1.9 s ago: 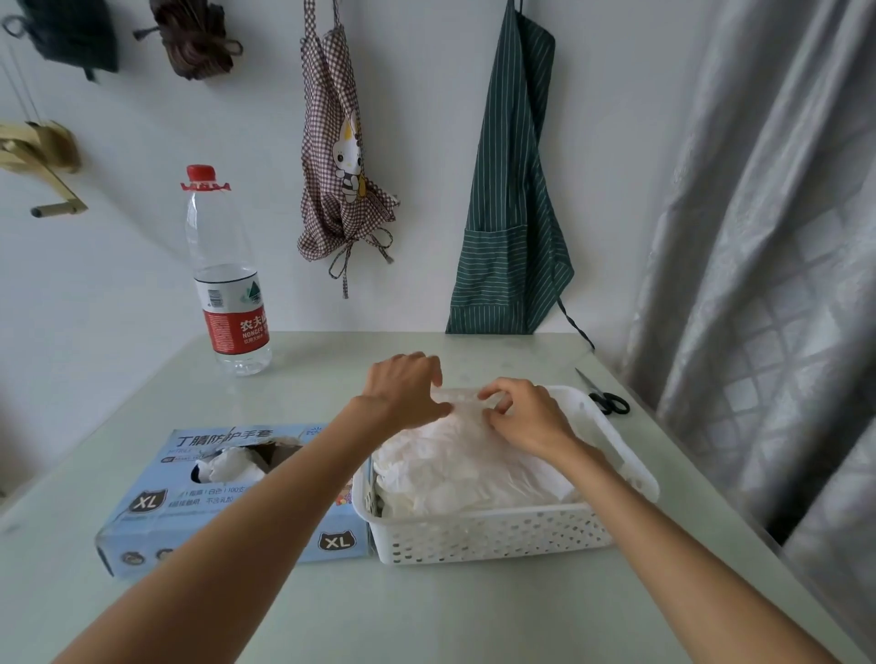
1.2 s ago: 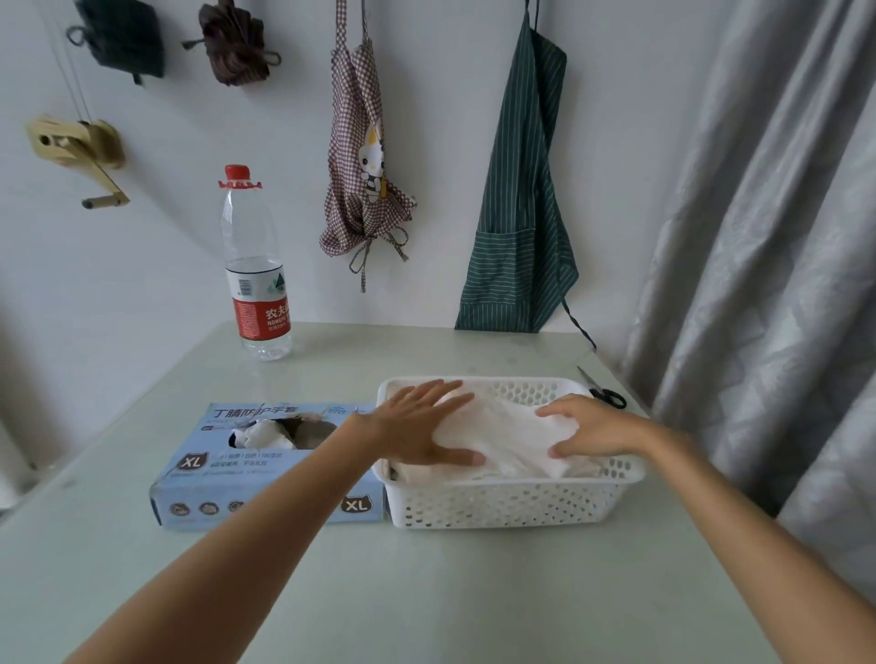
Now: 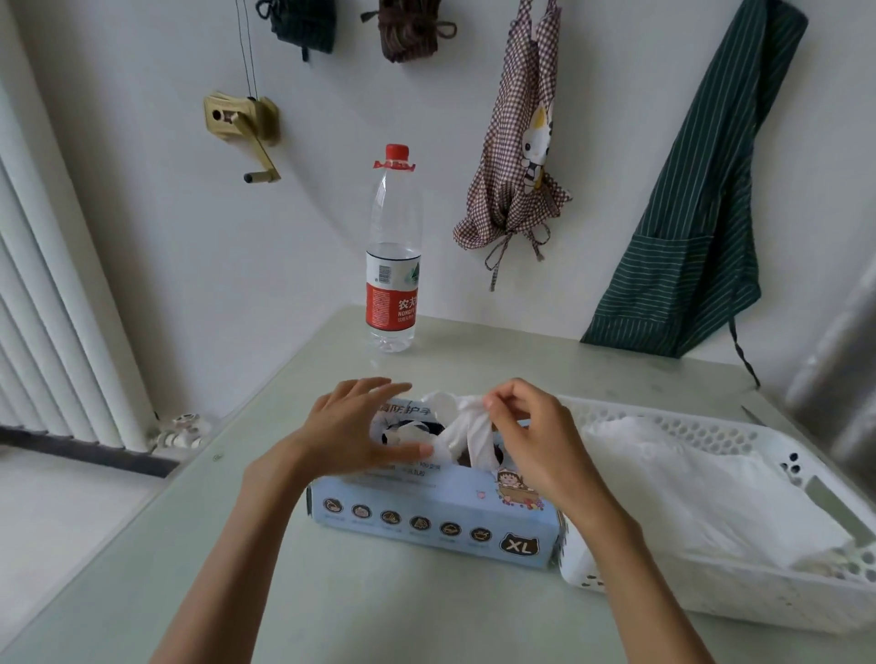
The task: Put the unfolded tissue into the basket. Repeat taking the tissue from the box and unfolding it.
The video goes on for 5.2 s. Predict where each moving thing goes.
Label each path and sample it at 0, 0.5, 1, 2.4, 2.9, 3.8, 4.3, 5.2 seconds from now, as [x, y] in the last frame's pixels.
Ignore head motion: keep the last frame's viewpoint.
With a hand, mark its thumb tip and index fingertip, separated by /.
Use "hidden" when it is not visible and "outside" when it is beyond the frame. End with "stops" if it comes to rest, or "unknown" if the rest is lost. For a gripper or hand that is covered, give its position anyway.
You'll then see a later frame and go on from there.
white disposable glove: [463, 429] [473, 397] [488, 410] [765, 360] [646, 424] [692, 485] [688, 486] [733, 496]
left hand: [443, 447]/[418, 376] [460, 369]/[468, 374] [481, 374]/[487, 374] [642, 304]/[666, 327] [590, 363]/[590, 381] [669, 417]/[667, 384] [670, 527]/[653, 436] [499, 458]/[482, 440]
right hand: [484, 396]/[480, 410] [461, 407]/[476, 367] [500, 430]/[500, 362] [875, 276]/[842, 298] [735, 381]/[718, 392] [773, 450]/[764, 420] [717, 516]/[711, 457] [594, 452]/[582, 437]

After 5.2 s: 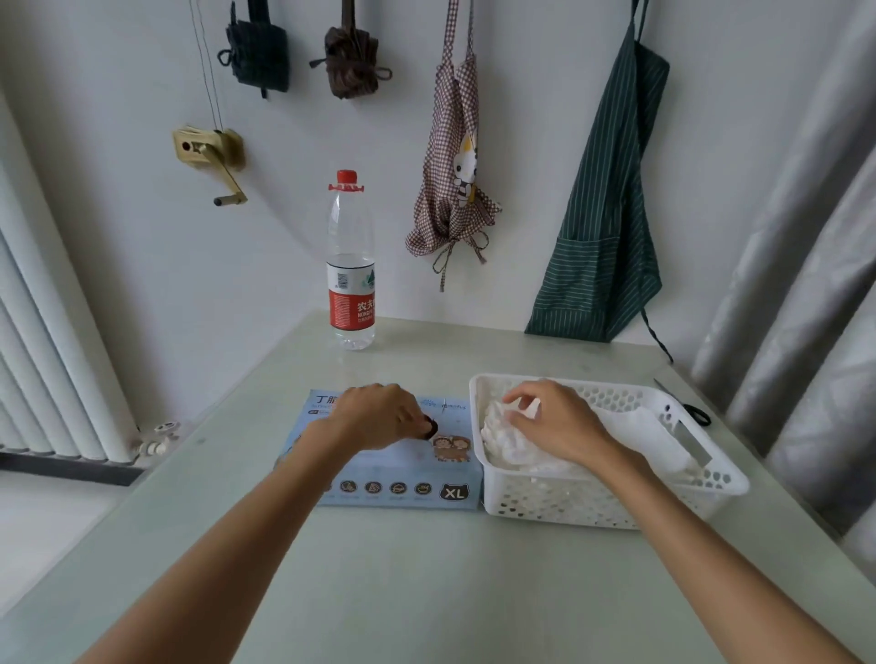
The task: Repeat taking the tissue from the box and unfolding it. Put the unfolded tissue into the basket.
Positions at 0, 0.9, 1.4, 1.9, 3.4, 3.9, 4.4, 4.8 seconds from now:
white disposable glove: hidden [403, 410] [413, 377] [455, 348] [590, 366] [512, 284] [560, 422] [589, 441]
left hand: [431, 420]/[422, 410] [361, 456]/[342, 394] [377, 430]/[345, 380] [430, 338]/[441, 324] [533, 331]/[531, 332] [449, 226]/[455, 226] [544, 359]/[546, 359] [580, 381]/[579, 374]
right hand: [505, 412]/[498, 402] [409, 367]/[416, 372] [422, 321]/[417, 341] [464, 284]/[451, 302] [654, 276]/[639, 280] [615, 216]/[607, 232] [663, 392]/[656, 400] [678, 412]/[685, 419]

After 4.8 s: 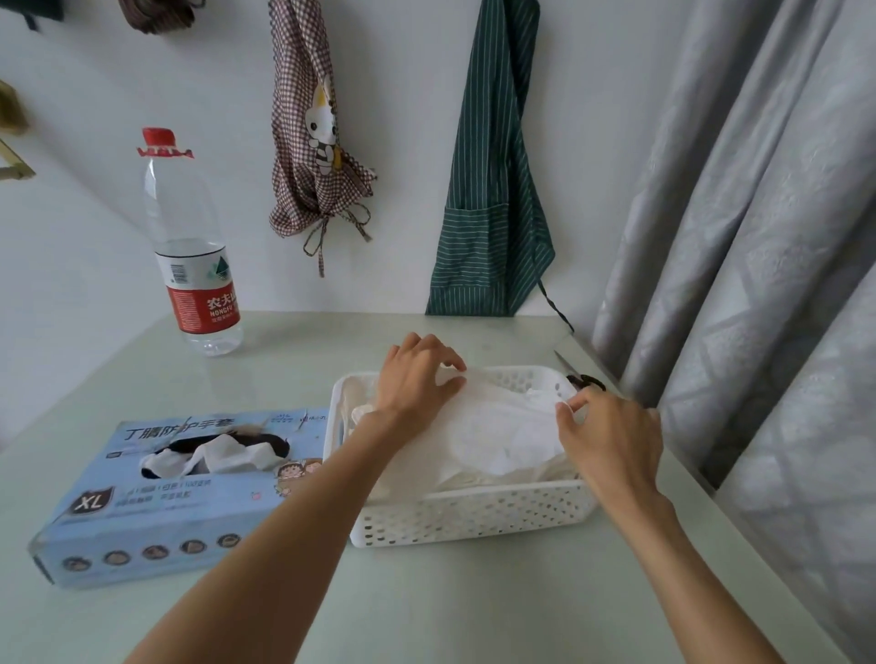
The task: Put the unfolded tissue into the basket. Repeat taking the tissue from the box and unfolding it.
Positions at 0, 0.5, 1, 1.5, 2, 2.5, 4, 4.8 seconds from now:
white disposable glove: [482, 431] [472, 433] [478, 432] [428, 440] [459, 450] stops
white disposable glove: [212, 456] [212, 456] [212, 456] [212, 456] [191, 459] [205, 402] [348, 397] [307, 293]
left hand: [463, 368]/[463, 360] [442, 474]/[440, 395] [448, 469]/[434, 393] [391, 464]/[395, 421] [186, 511]/[174, 431] [197, 459]/[187, 372] [363, 384]/[365, 361] [241, 222]/[271, 237]
right hand: [561, 393]/[570, 399] [523, 439]/[495, 403] [541, 436]/[510, 389] [459, 447]/[423, 392] [206, 465]/[226, 430] [237, 334]/[225, 334] [400, 329]/[389, 333] [398, 195]/[392, 230]

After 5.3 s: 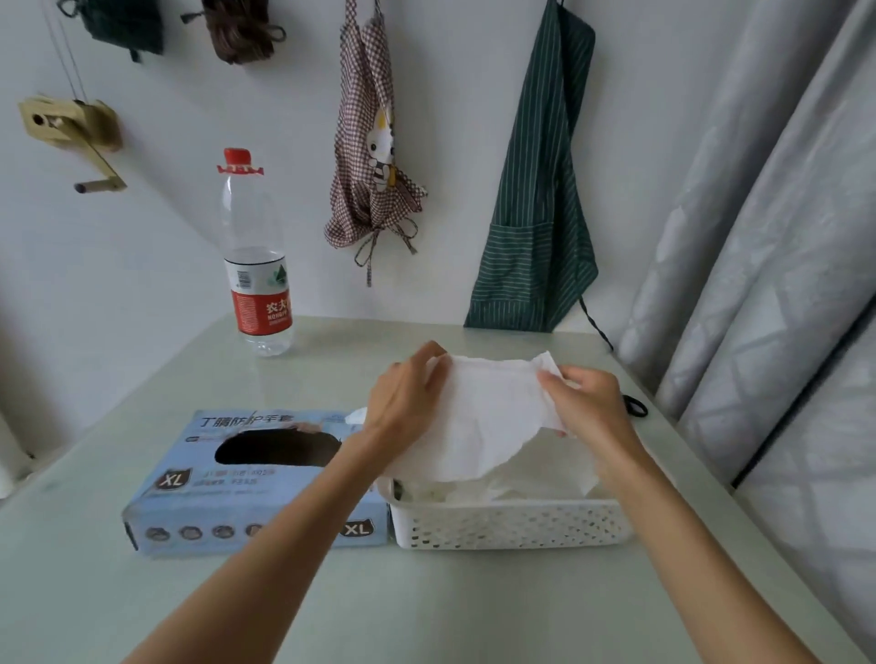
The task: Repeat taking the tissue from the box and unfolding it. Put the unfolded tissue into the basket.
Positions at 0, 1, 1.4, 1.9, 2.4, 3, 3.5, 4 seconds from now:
white disposable glove: [479, 415] [505, 445] [504, 432] [466, 361] stops
white disposable glove: hidden hidden hidden hidden hidden [259, 417] [281, 424] [282, 408]
left hand: [442, 353]/[444, 357] [496, 486]/[484, 400] [489, 482]/[479, 401] [279, 407]/[286, 363] [214, 483]/[213, 406] [219, 486]/[214, 408] [257, 446]/[255, 396] [281, 422]/[288, 386]
right hand: [540, 369]/[530, 385] [527, 474]/[529, 415] [548, 467]/[537, 415] [496, 397]/[476, 385] [259, 447]/[260, 463] [272, 385]/[268, 407] [320, 428]/[327, 428] [308, 402]/[320, 396]

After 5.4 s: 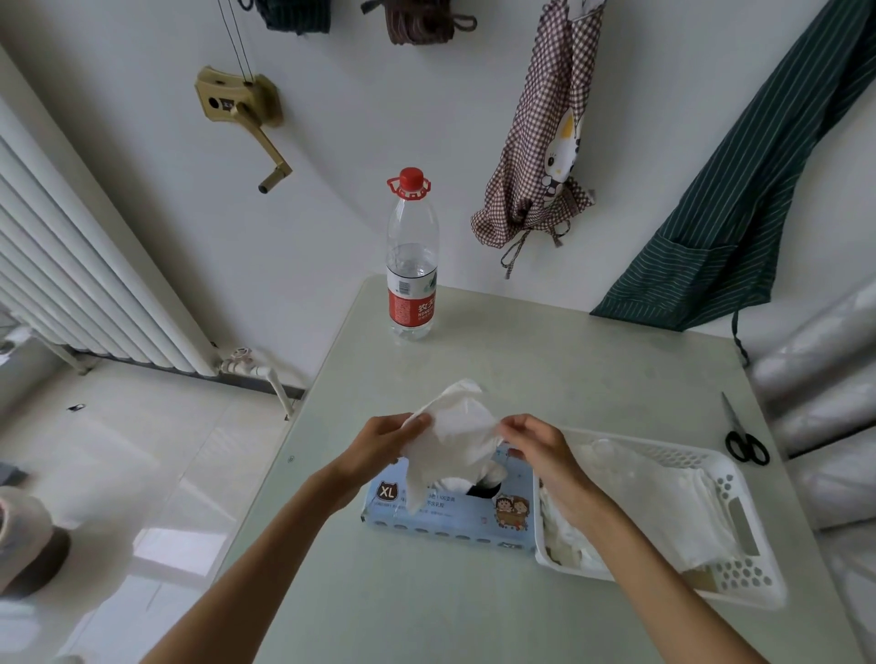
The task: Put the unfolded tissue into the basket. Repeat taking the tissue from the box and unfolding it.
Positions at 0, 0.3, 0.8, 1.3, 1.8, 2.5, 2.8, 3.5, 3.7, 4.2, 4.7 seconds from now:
white disposable glove: [452, 435] [448, 451] [472, 483] [504, 442] [531, 415] [727, 466] [679, 474] [643, 503] [646, 505] [630, 510] [647, 506]
left hand: [426, 414]/[435, 436] [423, 423]/[436, 441] [493, 486]/[508, 420] [517, 443]/[507, 432] [487, 412]/[483, 399] [640, 394]/[651, 402] [579, 413]/[589, 414] [611, 446]/[605, 439] [619, 445]/[611, 427] [565, 482]/[578, 485] [650, 553]/[593, 446]
right hand: [494, 428]/[490, 432] [478, 458]/[482, 439] [500, 461]/[487, 452] [564, 406]/[559, 416] [570, 361]/[563, 365] [831, 429]/[803, 419] [752, 459]/[738, 465] [709, 477]/[702, 472] [708, 476]/[707, 472] [702, 478]/[712, 461] [645, 569]/[652, 508]

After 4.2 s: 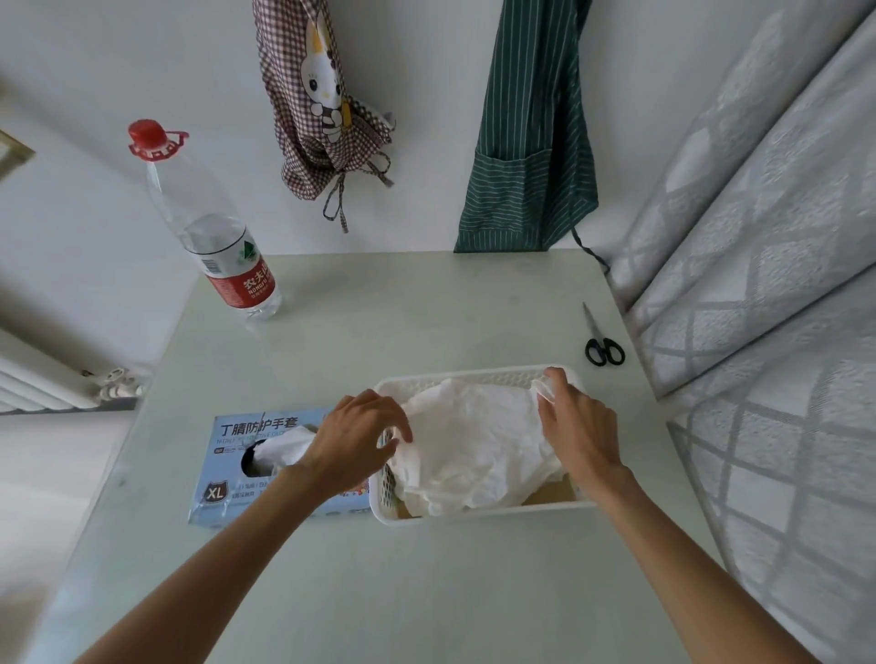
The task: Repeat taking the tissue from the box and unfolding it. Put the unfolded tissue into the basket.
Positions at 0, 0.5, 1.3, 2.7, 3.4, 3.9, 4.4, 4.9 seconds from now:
white disposable glove: [472, 445] [476, 441] [491, 445] [415, 450] stops
white disposable glove: [283, 449] [283, 449] [283, 449] [285, 444] [278, 447] [284, 437] [272, 435] [262, 420]
left hand: [398, 435]/[414, 434] [474, 485]/[436, 389] [479, 498]/[443, 418] [267, 492]/[214, 421] [258, 487]/[225, 410] [271, 404]/[276, 411] [251, 440]/[260, 392] [230, 399]/[240, 409]
right hand: [540, 395]/[549, 375] [482, 500]/[495, 437] [544, 455]/[527, 393] [313, 417]/[315, 418] [302, 410]/[302, 429] [282, 411]/[300, 411] [297, 405]/[293, 414] [288, 400]/[287, 407]

